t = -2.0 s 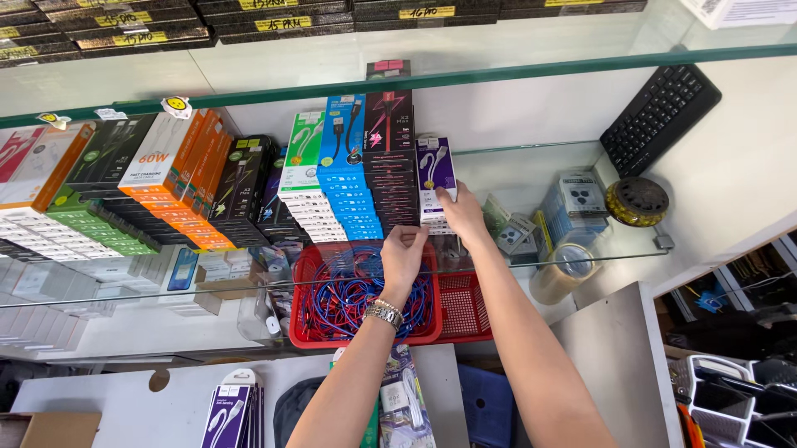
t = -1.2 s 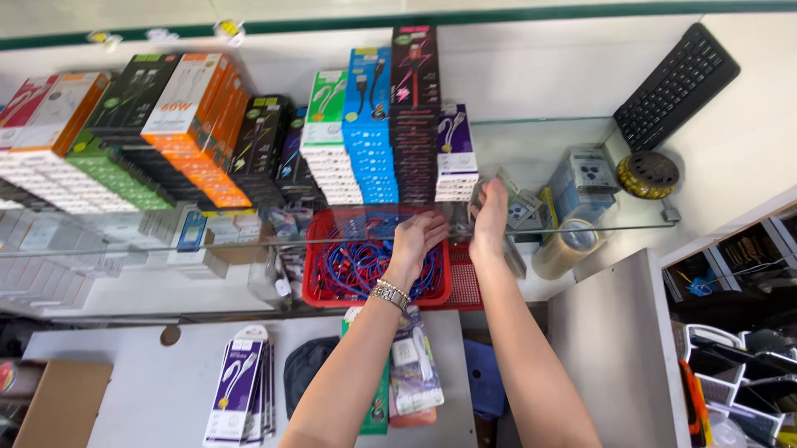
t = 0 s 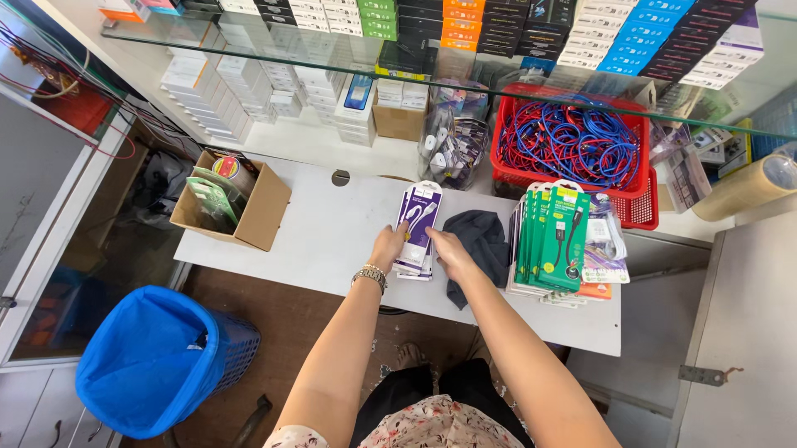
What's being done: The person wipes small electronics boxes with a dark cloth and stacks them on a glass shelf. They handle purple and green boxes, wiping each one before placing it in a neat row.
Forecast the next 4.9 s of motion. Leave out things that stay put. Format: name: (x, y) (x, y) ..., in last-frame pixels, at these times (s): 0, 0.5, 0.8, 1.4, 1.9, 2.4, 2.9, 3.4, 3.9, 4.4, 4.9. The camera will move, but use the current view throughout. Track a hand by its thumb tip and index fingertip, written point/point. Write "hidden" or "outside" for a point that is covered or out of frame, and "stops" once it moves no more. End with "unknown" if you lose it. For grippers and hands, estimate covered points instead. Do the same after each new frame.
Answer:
bunch of purple and white cable boxes: (417, 227) (430, 205) (420, 218) (491, 179) (639, 147) (781, 73) outside outside outside stops
left hand: (405, 224)/(397, 230) (414, 239)/(404, 203) (412, 248)/(402, 203) (482, 202)/(478, 195) (622, 155)/(606, 163) (731, 128)/(709, 104) (756, 40)/(730, 60) (712, 54)/(724, 64) (702, 69)/(712, 76) (696, 76)/(704, 78) (686, 78)/(698, 80)
right hand: (428, 231)/(424, 237) (431, 237)/(433, 222) (426, 241)/(432, 215) (502, 202)/(501, 200) (642, 184)/(630, 178) (776, 115)/(756, 111) (776, 58)/outside (781, 19)/outside (776, 43)/(728, 43) (788, 27)/(736, 25) (782, 59)/(739, 56)

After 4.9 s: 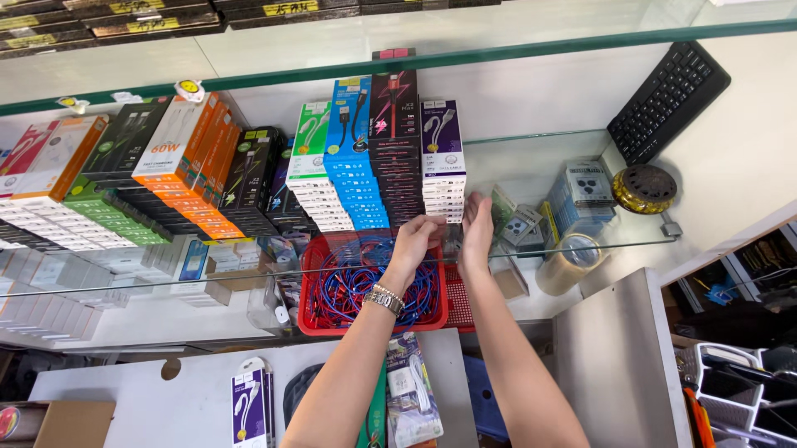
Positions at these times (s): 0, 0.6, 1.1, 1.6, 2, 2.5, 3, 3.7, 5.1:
bunch of purple and white cable boxes: (252, 406) (252, 406) (252, 406) (262, 409) (219, 358) (301, 302) (456, 222) (451, 125) (446, 126)
left hand: (431, 223)/(444, 221) (346, 282)/(357, 276) (230, 370)/(238, 361) (253, 420)/(255, 408) (209, 386)/(207, 363) (289, 336)/(283, 303) (424, 272)/(418, 238) (435, 181)/(427, 176) (432, 170)/(437, 187)
right hand: (491, 199)/(473, 191) (379, 290)/(376, 276) (277, 361)/(279, 356) (267, 425)/(279, 412) (274, 368)/(275, 356) (321, 347)/(335, 307) (453, 276)/(467, 247) (457, 169)/(476, 134) (455, 170)/(467, 141)

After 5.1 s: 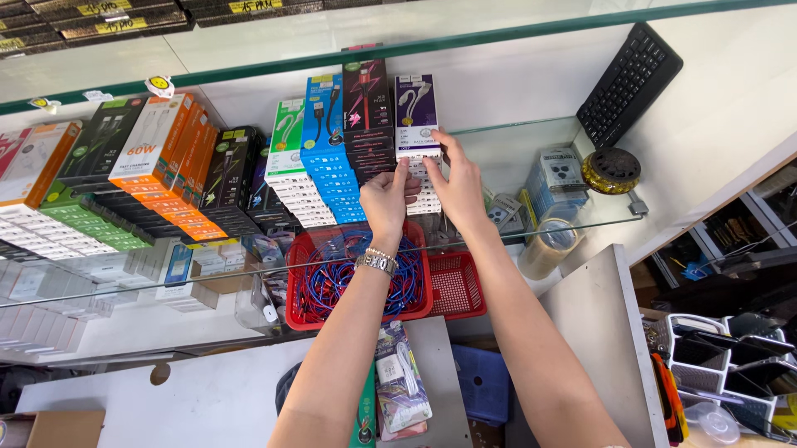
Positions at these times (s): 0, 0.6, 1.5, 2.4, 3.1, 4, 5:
bunch of purple and white cable boxes: (416, 117) (404, 144) stops
dark gray cloth: (288, 386) (288, 386) (302, 427) (331, 418) (217, 407) (179, 416) (392, 347)
green cable box: (365, 411) (365, 411) (365, 411) (338, 362) (167, 392) (89, 438) (270, 431)
left hand: (405, 160)/(411, 177) (359, 246)/(373, 252) (306, 392)/(297, 381) (336, 343)/(352, 343) (199, 363)/(232, 350) (164, 396)/(171, 374) (304, 358)/(276, 341)
right hand: (426, 159)/(436, 130) (423, 245)/(423, 234) (286, 403)/(299, 359) (324, 404)/(370, 348) (208, 406)/(211, 363) (167, 399)/(185, 358) (437, 331)/(422, 317)

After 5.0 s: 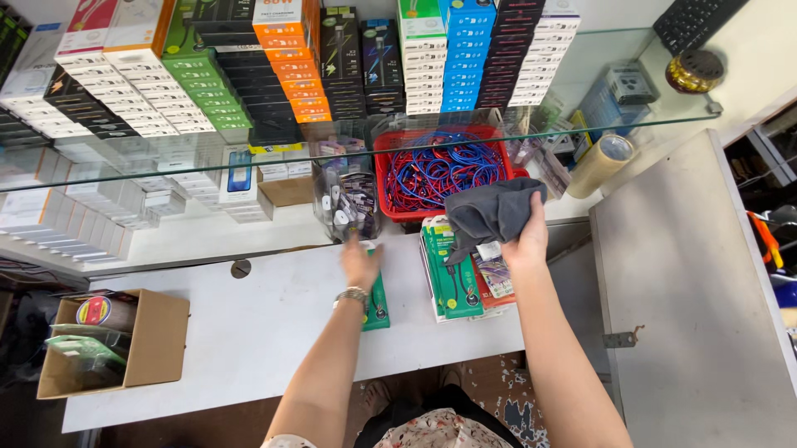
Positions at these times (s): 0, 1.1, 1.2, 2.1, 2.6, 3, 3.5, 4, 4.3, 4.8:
dark gray cloth: (491, 214) (423, 203) (433, 201) (402, 229) (396, 223) (388, 221) (414, 212) (450, 224) (497, 208) (458, 229)
green cable box: (453, 274) (396, 234) (391, 224) (343, 173) (334, 191) (320, 214) (347, 245) (369, 279) (363, 287) (363, 287)
green cable box: hidden (446, 273) (446, 273) (446, 273) (446, 273) (446, 273) (446, 273) (446, 273) (442, 258) (419, 261)
left hand: (384, 243)/(355, 228) (405, 195)/(392, 168) (401, 193)/(386, 167) (335, 147)/(312, 133) (298, 182)/(297, 178) (301, 190)/(292, 182) (340, 216)/(328, 205) (362, 250)/(346, 239) (447, 245)/(418, 238) (420, 241)/(407, 233)
right hand: (539, 194)/(519, 188) (406, 186)/(409, 158) (407, 182)/(410, 156) (386, 207)/(392, 184) (395, 187)/(399, 171) (368, 198)/(370, 177) (414, 177)/(420, 161) (464, 185)/(467, 176) (528, 169)/(530, 159) (457, 192)/(461, 182)

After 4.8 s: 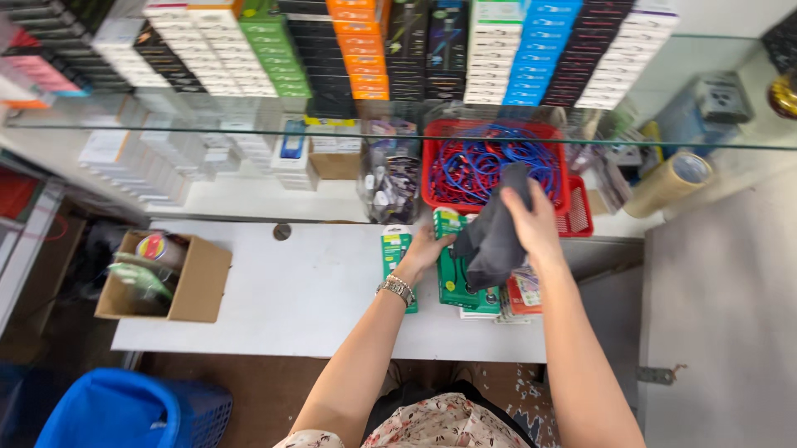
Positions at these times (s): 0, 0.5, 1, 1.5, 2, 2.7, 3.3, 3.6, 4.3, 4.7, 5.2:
dark gray cloth: (496, 233) (418, 212) (395, 215) (421, 244) (448, 225) (528, 236) (433, 215) (434, 216) (398, 257) (430, 260) (480, 235)
green cable box: (455, 259) (346, 251) (346, 224) (351, 178) (386, 261) (392, 300) (392, 300) (392, 300) (392, 300) (392, 300) hidden
green cable box: (483, 296) (483, 296) (483, 296) (483, 296) (483, 296) (489, 247) (397, 212) (329, 247) (324, 215) (367, 243) (395, 258)
left hand: (453, 238)/(442, 229) (385, 231)/(371, 204) (383, 219)/(371, 191) (346, 179)/(329, 161) (388, 251)/(375, 234) (478, 253)/(449, 239) (426, 226)/(420, 196) (414, 226)/(402, 201) (333, 189)/(336, 182) (358, 213)/(365, 213) (395, 243)/(366, 226)
right hand: (501, 194)/(506, 185) (421, 179)/(420, 175) (394, 199)/(406, 178) (416, 219)/(423, 206) (456, 186)/(461, 182) (557, 197)/(550, 193) (427, 211)/(435, 189) (427, 199)/(436, 181) (388, 232)/(400, 206) (427, 221)/(440, 207) (495, 198)/(505, 192)

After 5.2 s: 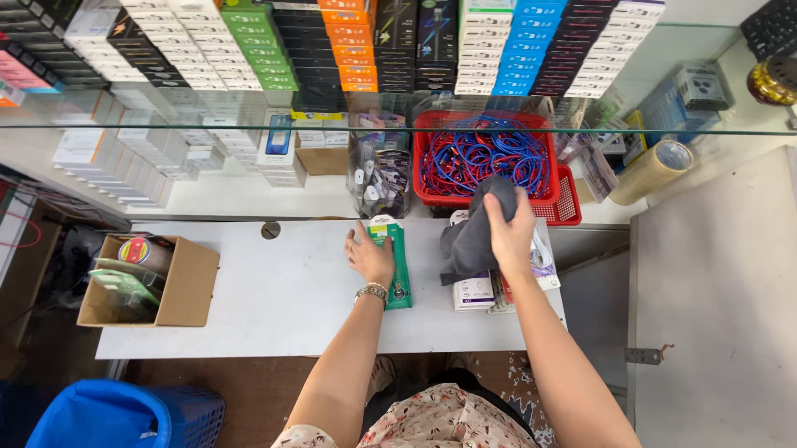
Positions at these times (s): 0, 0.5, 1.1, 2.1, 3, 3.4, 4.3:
dark gray cloth: (474, 234) (506, 242) (429, 218) (397, 217) (490, 203) (492, 211) (434, 203)
purple and white cable box: (471, 280) (473, 256) (465, 275) (357, 218) (393, 246) (392, 268) (392, 268)
purple and white cable box: hidden hidden (473, 269) (473, 269) (473, 269) (475, 267) (398, 205)
left hand: (388, 242)/(358, 224) (459, 251)/(436, 234) (421, 237)/(413, 207) (350, 179)/(332, 160) (403, 238)/(384, 220) (462, 257)/(437, 238) (385, 198)/(375, 176)
right hand: (490, 197)/(500, 190) (521, 202)/(523, 196) (413, 219)/(423, 195) (387, 215)/(393, 193) (511, 164)/(508, 155) (521, 174)/(517, 165) (441, 169)/(435, 159)

